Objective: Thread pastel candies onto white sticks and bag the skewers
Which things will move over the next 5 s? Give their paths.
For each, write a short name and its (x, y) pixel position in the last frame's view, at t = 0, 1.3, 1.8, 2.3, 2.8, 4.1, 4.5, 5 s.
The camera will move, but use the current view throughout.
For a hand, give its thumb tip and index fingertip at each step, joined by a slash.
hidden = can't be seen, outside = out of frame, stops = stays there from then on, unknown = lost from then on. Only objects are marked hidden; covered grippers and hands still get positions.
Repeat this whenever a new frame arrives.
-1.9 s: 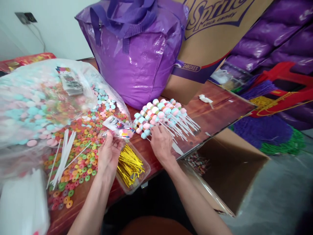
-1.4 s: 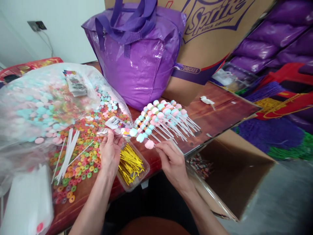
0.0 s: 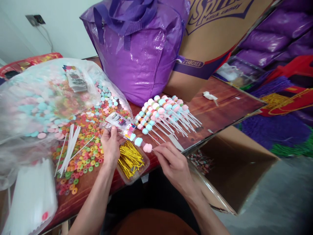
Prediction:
pastel candy skewer with pink end: (138, 142) (132, 141) (131, 140) (129, 139) (129, 135) (126, 137) (125, 138) (128, 135)
clear printed candy wrapper: (114, 130) (119, 127) (121, 125) (118, 128) (121, 126) (119, 131) (119, 133) (122, 129)
left hand: (116, 125)/(116, 128) (124, 128)/(130, 130) (129, 130)/(132, 134) (123, 128)/(130, 133) (132, 132)/(138, 136) (125, 130)/(131, 134) (120, 129)/(128, 133) (125, 133)/(127, 133)
right hand: (158, 152)/(151, 152) (143, 152)/(140, 155) (140, 150)/(138, 152) (143, 153)/(135, 149) (141, 146)/(133, 143) (132, 145)/(133, 151) (136, 148)/(139, 159) (139, 147)/(141, 158)

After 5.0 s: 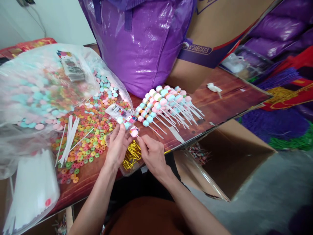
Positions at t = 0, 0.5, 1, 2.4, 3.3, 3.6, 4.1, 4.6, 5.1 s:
pastel candy skewer with pink end: (128, 126) (129, 123) (127, 124) (109, 125) (104, 121) (112, 120) (124, 120) (129, 121) (132, 124)
clear printed candy wrapper: (122, 120) (123, 117) (121, 118) (108, 125) (104, 121) (112, 119) (124, 119) (129, 120) (133, 123)
gold twist tie: hidden hidden hidden hidden hidden hidden (125, 133) (122, 135) (130, 139)
left hand: (125, 124)/(127, 125) (132, 135)/(132, 133) (130, 135)/(132, 135) (127, 132)/(130, 129) (112, 132)/(109, 135) (114, 132)/(115, 136) (123, 133)/(120, 133) (124, 132)/(123, 138) (130, 135)/(130, 136)
right hand: (140, 138)/(141, 149) (141, 137)/(141, 147) (140, 138)/(140, 149) (129, 139)/(128, 147) (134, 147)/(130, 148) (134, 141)/(131, 145) (129, 131)/(132, 128) (128, 135)/(130, 138) (134, 138)/(135, 142)

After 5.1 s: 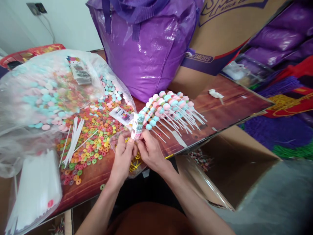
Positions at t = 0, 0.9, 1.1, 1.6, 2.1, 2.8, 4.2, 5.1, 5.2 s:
pastel candy skewer with pink end: (137, 127) (142, 123) (135, 135) (152, 129) hidden hidden hidden hidden hidden
clear printed candy wrapper: (138, 125) (142, 120) (135, 135) (152, 127) hidden hidden hidden hidden hidden
gold twist tie: (134, 141) (142, 138) (145, 142) (154, 152) hidden hidden hidden hidden hidden
pastel candy skewer with blue end: (153, 123) (153, 123) (153, 123) (153, 123) (153, 123) (153, 123) (154, 122) (144, 135) (140, 139)
clear printed candy wrapper: hidden hidden hidden hidden (123, 113) (125, 123) (126, 134) (118, 127) (116, 130)
left hand: (135, 137)/(134, 138) (142, 138)/(139, 138) (135, 134)/(145, 140) (158, 144)/(156, 141) (129, 119)/(128, 120) unknown
right hand: (138, 140)/(140, 144) (144, 141)/(139, 142) (149, 140)/(145, 143) (155, 153)/(151, 154) (207, 156)/(207, 156) (143, 134)/(140, 138) (155, 127)/(155, 135) (165, 144)/(159, 145) (160, 145)/(156, 148)

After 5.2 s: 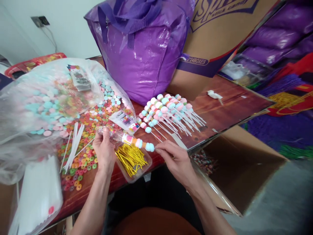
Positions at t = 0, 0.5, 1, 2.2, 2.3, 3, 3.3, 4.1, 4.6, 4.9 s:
pastel candy skewer with blue end: (139, 143) (119, 143) (119, 137) (106, 132) (109, 131) (125, 131) (132, 130) (137, 133) (136, 130) (136, 131)
clear printed candy wrapper: (114, 135) (109, 137) (117, 135) (105, 131) (108, 130) (125, 130) (132, 129) (138, 132) (136, 129) (136, 130)
gold twist tie: hidden hidden hidden hidden hidden (121, 146) (123, 143) (129, 145) (136, 149) (133, 148)
left hand: (108, 127)/(109, 131) (106, 135)/(112, 136) (119, 137)/(122, 136) (110, 144)/(108, 147) (111, 143)/(109, 146) (123, 144)/(119, 145) (129, 145)/(127, 145) (133, 145)/(132, 147) (136, 146)/(131, 148) (136, 145)/(131, 148)
right hand: (159, 148)/(154, 152) (137, 152)/(133, 156) (134, 153)/(133, 163) (131, 154)/(129, 155) (132, 152)/(130, 154) (130, 148)/(129, 151) (131, 144)/(131, 149) (136, 148)/(138, 153) (138, 147)/(136, 152) (139, 152)/(132, 151)

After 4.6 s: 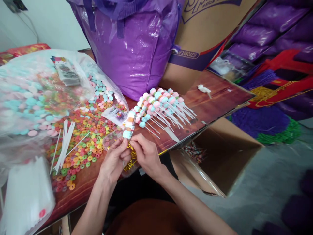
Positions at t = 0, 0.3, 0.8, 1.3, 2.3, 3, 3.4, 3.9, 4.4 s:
pastel candy skewer with blue end: (129, 125) (129, 126) (132, 163) (156, 136) hidden hidden hidden hidden hidden
clear printed candy wrapper: (129, 124) (129, 125) (131, 167) (156, 135) hidden hidden hidden hidden hidden
gold twist tie: (130, 144) (127, 143) (134, 139) (161, 155) hidden hidden hidden hidden hidden
pastel candy skewer with blue end: hidden hidden hidden hidden (146, 119) (146, 119) (146, 120) (139, 132) (135, 140)
clear printed candy wrapper: hidden hidden hidden hidden (121, 125) (123, 136) (114, 132) (109, 130) (108, 131)
left hand: (130, 141)/(125, 143) (130, 140)/(125, 143) (117, 134)/(130, 142) (153, 142)/(154, 147) unknown
right hand: (132, 142)/(130, 146) (133, 146)/(126, 147) (138, 140)/(136, 145) (163, 157)/(161, 161) (133, 133)/(134, 137) (137, 133)/(142, 145) (148, 129)/(147, 129) (158, 145)/(155, 146) (157, 150)/(151, 149)

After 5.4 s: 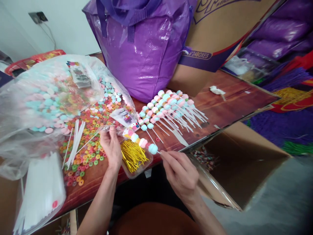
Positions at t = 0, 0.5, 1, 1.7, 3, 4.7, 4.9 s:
pastel candy skewer with blue end: (143, 143) (142, 144) (141, 144) (137, 140) (129, 138) (119, 129) (116, 129)
left hand: (112, 126)/(115, 129) (112, 126)/(114, 130) (113, 126)/(116, 131) (124, 128)/(124, 128) (123, 127)/(127, 130) (130, 137)/(135, 138) (129, 138)/(132, 138)
right hand: (166, 157)/(157, 151) (164, 159)/(157, 154) (162, 158)/(156, 155) (153, 154)/(148, 153) (142, 151)/(142, 158) (132, 148)/(133, 158) unknown

